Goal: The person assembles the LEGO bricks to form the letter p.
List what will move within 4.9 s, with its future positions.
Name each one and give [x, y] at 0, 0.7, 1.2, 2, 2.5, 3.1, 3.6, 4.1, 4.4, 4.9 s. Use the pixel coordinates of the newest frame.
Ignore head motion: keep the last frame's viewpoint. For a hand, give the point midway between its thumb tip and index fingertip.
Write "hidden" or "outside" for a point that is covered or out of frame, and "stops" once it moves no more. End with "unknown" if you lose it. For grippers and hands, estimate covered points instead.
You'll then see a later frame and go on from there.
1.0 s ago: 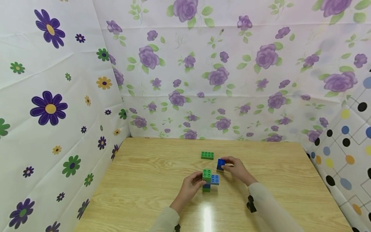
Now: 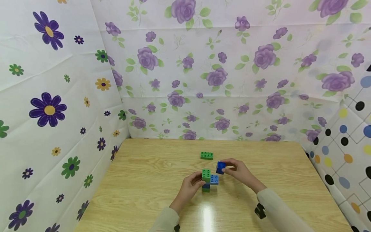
dark blue square LEGO brick: [221, 168] [220, 172] [221, 174] stops
right hand: [218, 164] [218, 168] [218, 171] [217, 172] [216, 172] [215, 173] [216, 172] [214, 162] [213, 155] [210, 148]

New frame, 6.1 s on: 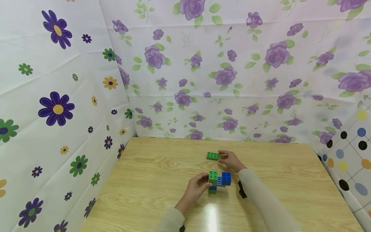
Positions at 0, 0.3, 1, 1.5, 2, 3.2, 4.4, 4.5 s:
long green 2x4 LEGO brick: [213, 156] [213, 156] [214, 157] [217, 156] [216, 158] [219, 173] stops
right hand: [216, 154] [215, 156] [216, 157] [218, 155] [218, 156] [221, 171] [217, 172] [217, 172]

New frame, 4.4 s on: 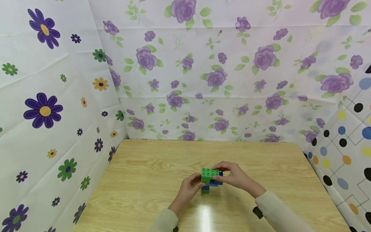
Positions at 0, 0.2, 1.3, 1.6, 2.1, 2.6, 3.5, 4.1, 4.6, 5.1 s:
dark blue square LEGO brick: [220, 179] [220, 179] [220, 179] [220, 179] [220, 178] [219, 175] [216, 172] [215, 174] stops
long green 2x4 LEGO brick: [210, 173] [210, 173] [210, 173] [210, 173] [210, 173] [210, 168] [208, 164] [207, 165] stops
right hand: [210, 171] [209, 171] [216, 172] [218, 174] [219, 174] [219, 170] [217, 167] [215, 169] [215, 171] [214, 172]

